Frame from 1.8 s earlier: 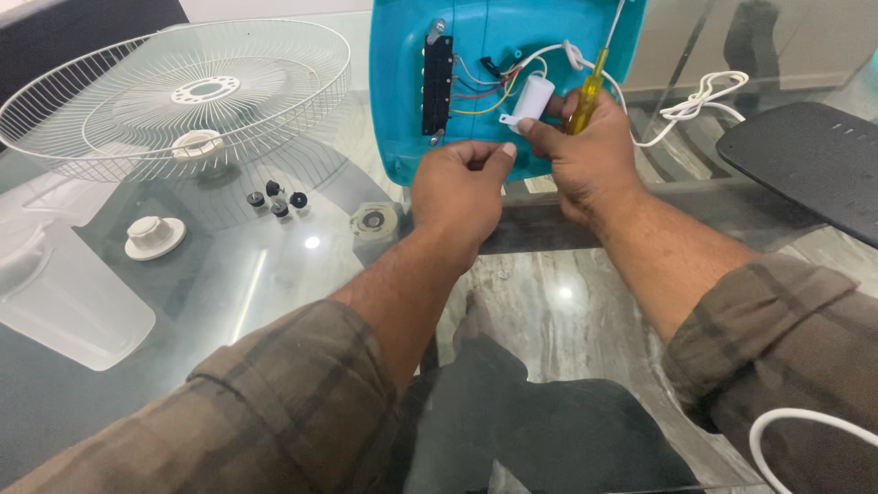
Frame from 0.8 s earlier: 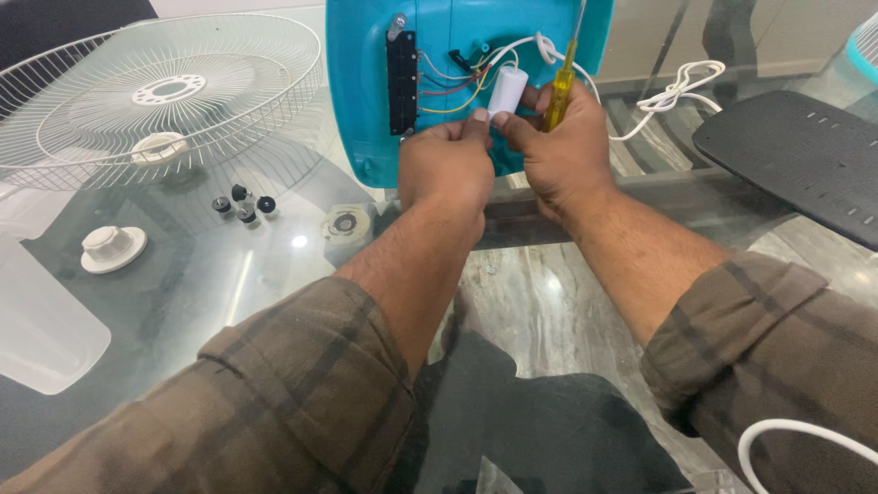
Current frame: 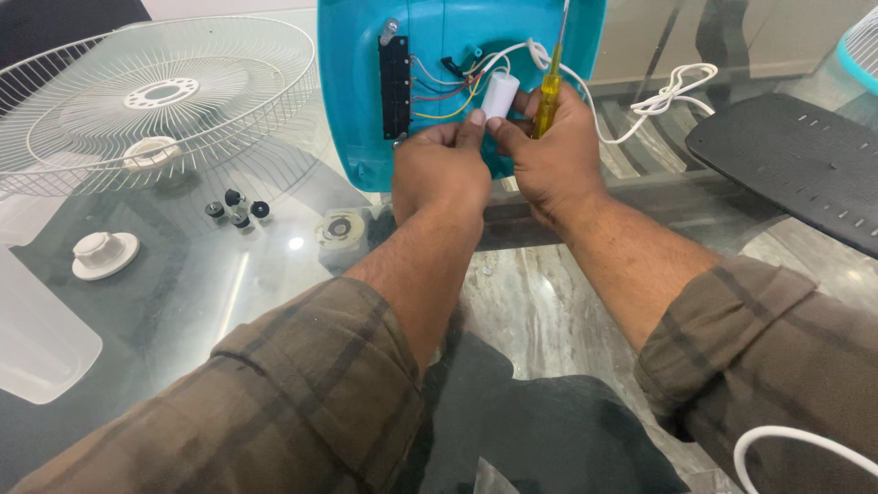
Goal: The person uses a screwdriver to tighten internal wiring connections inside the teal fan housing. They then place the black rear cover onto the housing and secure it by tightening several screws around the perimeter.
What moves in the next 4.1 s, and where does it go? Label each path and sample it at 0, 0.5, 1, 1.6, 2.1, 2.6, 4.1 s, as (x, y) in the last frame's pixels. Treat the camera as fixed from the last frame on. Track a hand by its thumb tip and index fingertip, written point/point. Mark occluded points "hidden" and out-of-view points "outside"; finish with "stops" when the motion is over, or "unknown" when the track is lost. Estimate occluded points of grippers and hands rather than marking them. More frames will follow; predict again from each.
yellow-handled screwdriver: (551, 82) (538, 89) (537, 120) (509, 184) (506, 176) (511, 182) (510, 172)
left hand: (479, 119)/(471, 144) (477, 106)/(480, 120) stops
right hand: (491, 124)/(523, 111) (492, 129)/(519, 115) (552, 135)/(524, 156) (510, 174)/(489, 190) (508, 174)/(497, 182) (509, 168)/(499, 172) (508, 170)/(497, 180)

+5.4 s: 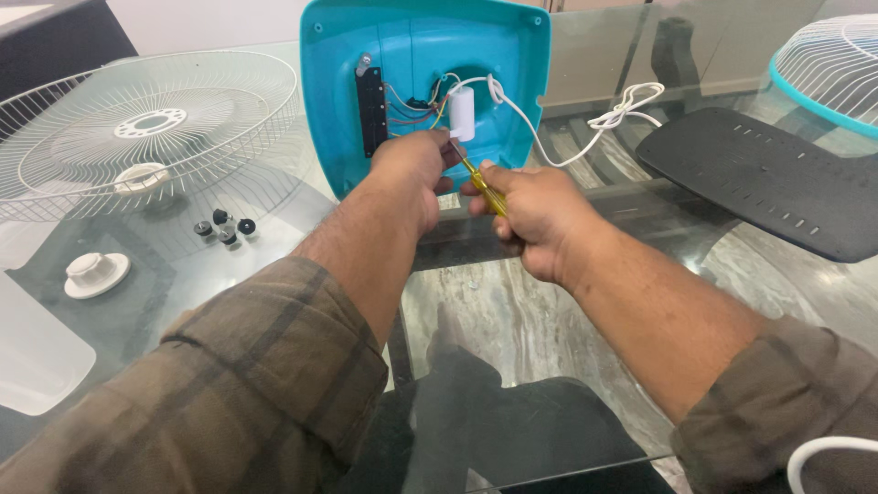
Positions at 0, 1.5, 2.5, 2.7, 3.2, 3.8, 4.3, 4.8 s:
yellow-handled screwdriver: (481, 184) (469, 182) (478, 171) (468, 164) (470, 169) (478, 182) (480, 186) (469, 163)
right hand: (488, 166)/(470, 193) (470, 169)/(461, 189) (477, 149)/(460, 166) (454, 168)/(464, 180) (468, 151)/(457, 167) (462, 158)/(467, 168) (460, 156)/(460, 169) (467, 147)/(463, 161)

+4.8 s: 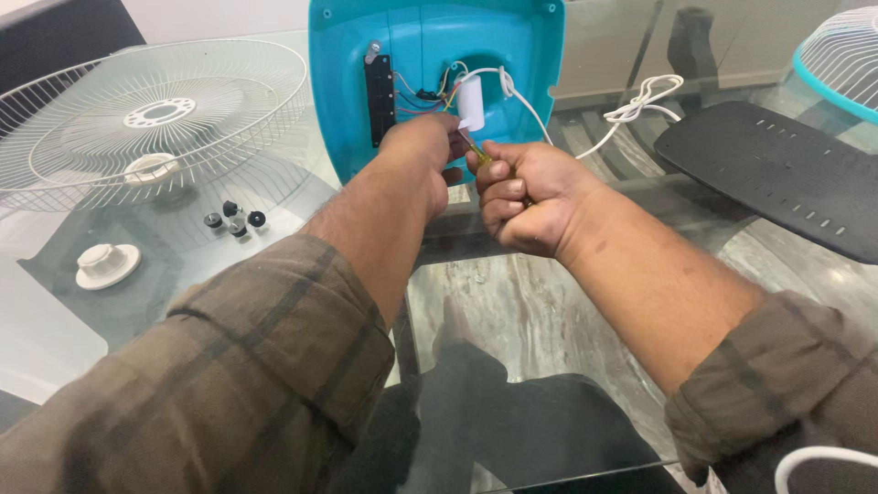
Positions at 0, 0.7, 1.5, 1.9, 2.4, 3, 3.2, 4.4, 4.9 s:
yellow-handled screwdriver: (481, 156) (484, 156) (477, 148) (480, 150) (486, 156) (477, 185) (480, 184) (490, 186) (482, 184)
white cylindrical capacitor: (471, 103) (469, 101) (469, 102) (471, 101) (471, 102) (472, 117) (472, 122) stops
left hand: (450, 119)/(457, 123) (453, 121)/(461, 119) (453, 120)/(458, 121) (453, 121)/(458, 121) (453, 122)/(459, 124) (444, 120)/(453, 130) (441, 121)/(451, 138) (453, 168)/(450, 159) (445, 165)/(446, 136)
right hand: (480, 140)/(475, 154) (481, 140)/(472, 164) (481, 140)/(473, 167) (478, 154)/(488, 170) (482, 138)/(474, 156) (470, 159)/(453, 186) (473, 157)/(455, 184) (479, 167)/(462, 174) (472, 163)/(453, 173)

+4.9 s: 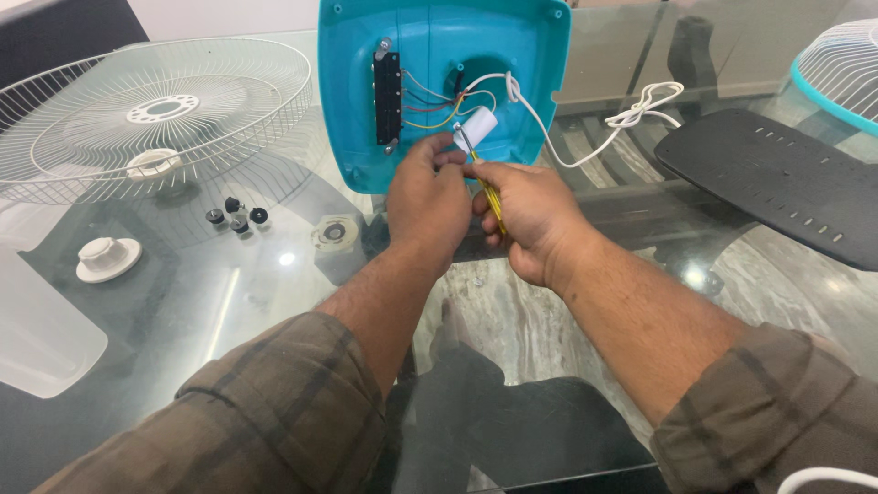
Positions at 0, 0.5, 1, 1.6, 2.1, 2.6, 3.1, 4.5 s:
yellow-handled screwdriver: (487, 185) (487, 185) (486, 186) (478, 151) (493, 165) (464, 170) (436, 205) (382, 246)
left hand: (450, 165)/(451, 137) (459, 172)/(450, 112) (462, 166)/(451, 107) (454, 176)/(450, 118) (455, 174)/(453, 112) (444, 169)/(442, 142) (364, 181)/(358, 158) (354, 252)/(355, 247)
right hand: (477, 164)/(458, 174) (479, 163)/(477, 182) (479, 161)/(475, 182) (478, 153)/(494, 165) (490, 142)/(484, 161) (464, 170)/(461, 187) (439, 215)/(441, 205) (550, 134)/(545, 111)

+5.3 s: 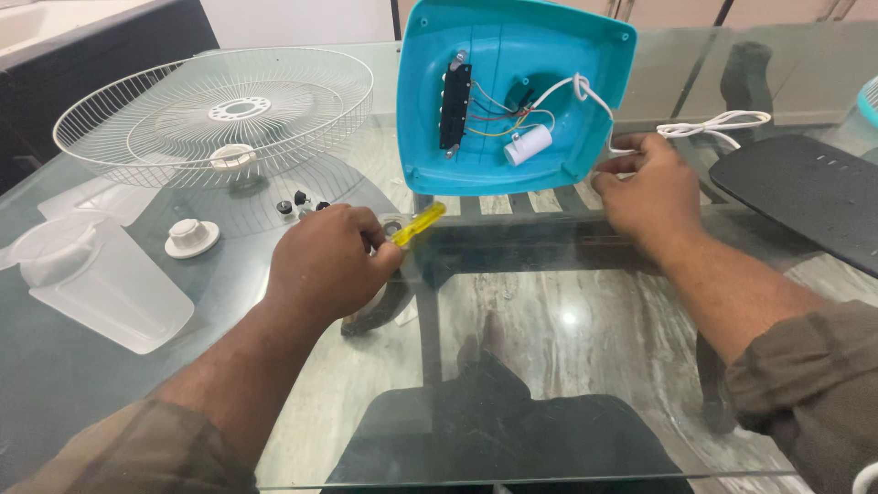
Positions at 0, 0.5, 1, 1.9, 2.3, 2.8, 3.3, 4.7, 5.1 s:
yellow-handled screwdriver: (409, 231) (350, 218) (353, 219) (355, 236) stops
black vented cover: (812, 192) (812, 192) outside (748, 352) (866, 370) (533, 195) (551, 139) (524, 107) (523, 105)
white power cord: (682, 129) (681, 129) (732, 143) stops
left hand: (396, 255)/(376, 254) (345, 237)/(328, 238) (361, 234)/(331, 218) (471, 296)/(453, 258) (526, 265)/(502, 208) (373, 176)/(389, 167) (411, 178)/(405, 158) (424, 130)/(367, 106) (421, 118)/(407, 113)
right hand: (596, 179)/(618, 146) (603, 179)/(611, 164) (667, 220)/(702, 201) (585, 266)/(631, 194) (672, 260)/(689, 233) (628, 229)/(617, 225) (618, 185)/(609, 150) (586, 132)/(614, 123) (584, 125)/(589, 132)

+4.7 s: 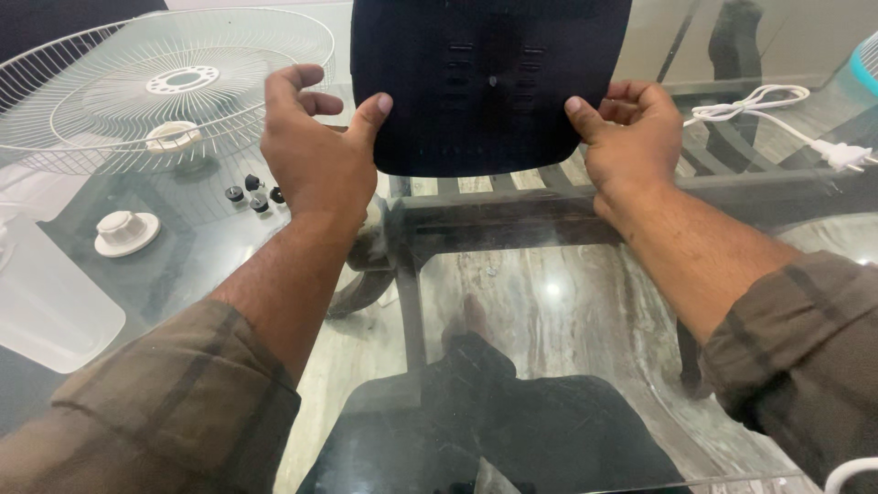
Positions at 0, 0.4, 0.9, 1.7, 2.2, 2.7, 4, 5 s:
black vented cover: (491, 75) (492, 74) (486, 79) (493, 79) (509, 95) (556, 129) (556, 97) (512, 127)
left hand: (386, 103)/(316, 75) (381, 88)/(366, 82) (379, 99)/(359, 95) (409, 132)/(330, 53) (416, 142)/(354, 86) (489, 217)/(470, 184) (417, 206)/(432, 170) (384, 188)/(391, 155)
right hand: (571, 102)/(601, 90) (568, 93)/(573, 101) (570, 101)/(559, 103) (576, 103)/(584, 117) (598, 120)/(611, 129) (709, 116)/(648, 124) (602, 166)/(575, 152) (643, 160)/(635, 141)

